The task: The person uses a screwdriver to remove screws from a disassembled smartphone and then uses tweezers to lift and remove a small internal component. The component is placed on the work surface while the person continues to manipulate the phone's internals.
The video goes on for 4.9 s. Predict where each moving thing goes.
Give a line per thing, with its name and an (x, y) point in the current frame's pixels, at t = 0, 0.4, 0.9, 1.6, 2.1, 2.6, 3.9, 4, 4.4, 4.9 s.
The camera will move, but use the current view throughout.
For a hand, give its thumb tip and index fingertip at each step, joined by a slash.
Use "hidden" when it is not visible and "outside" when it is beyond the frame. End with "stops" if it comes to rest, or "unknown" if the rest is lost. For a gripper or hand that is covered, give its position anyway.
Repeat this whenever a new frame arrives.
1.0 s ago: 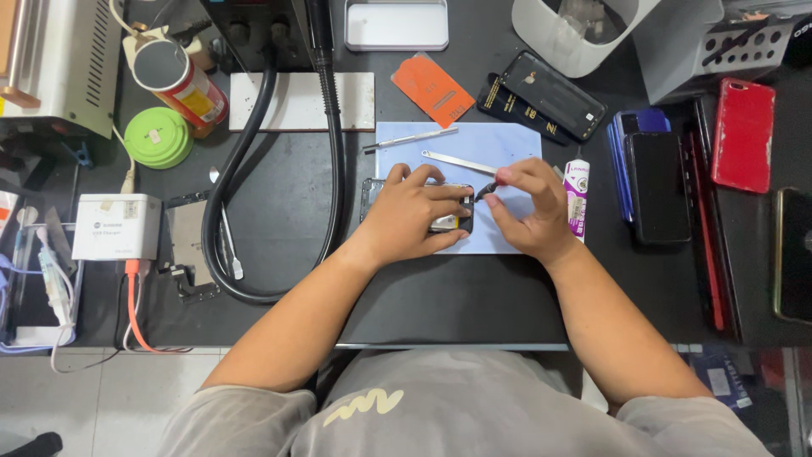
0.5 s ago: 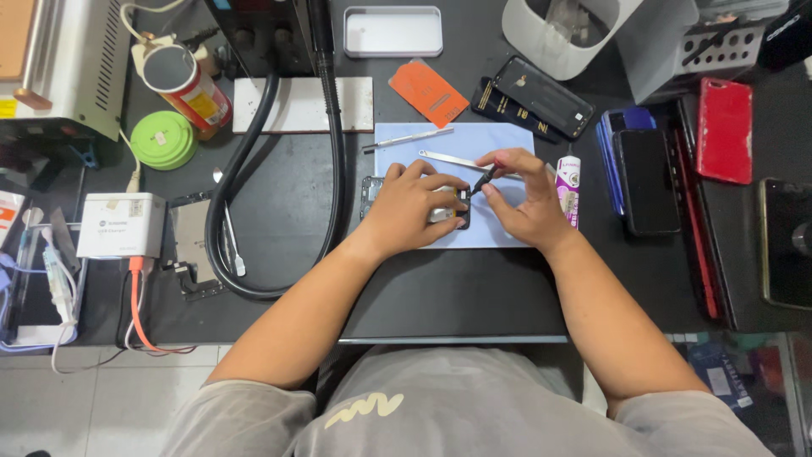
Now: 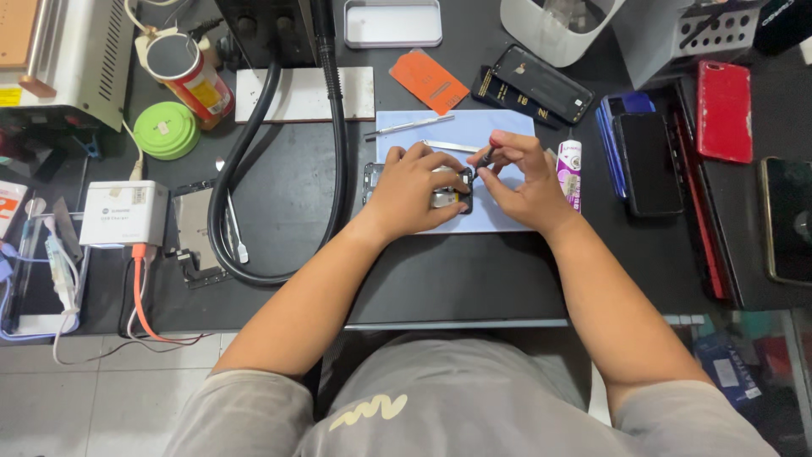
black precision screwdriver with red cap: (483, 160) (484, 166) (510, 139) (487, 143) (497, 142) (508, 139) (495, 161) (491, 164) (486, 166) (477, 176)
left hand: (461, 212)/(460, 194) (465, 215)/(464, 197) (471, 198)/(464, 174) (453, 180)/(449, 172) (459, 175)/(453, 174) (462, 179)/(455, 178) (456, 208)/(462, 181) stops
right hand: (480, 173)/(496, 139) (479, 174)/(492, 140) (499, 159)/(532, 104) (476, 163)/(508, 112) (486, 161)/(523, 115) (495, 154)/(541, 109) (486, 173)/(512, 136) (482, 175)/(506, 140) (478, 178)/(499, 144) (478, 185)/(482, 157)

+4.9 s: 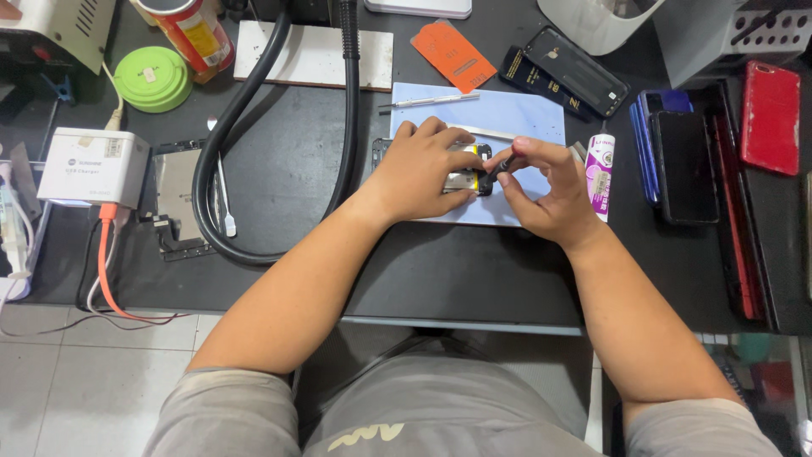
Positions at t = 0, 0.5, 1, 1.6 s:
black precision screwdriver with red cap: (504, 165) (528, 145) (541, 139) (542, 145)
left hand: (468, 198)/(477, 170) (471, 200)/(480, 177) (486, 180)/(478, 175) (477, 203)/(484, 165)
right hand: (500, 176)/(515, 143) (525, 155)/(560, 117) (537, 146)/(582, 112) (534, 150)/(581, 119)

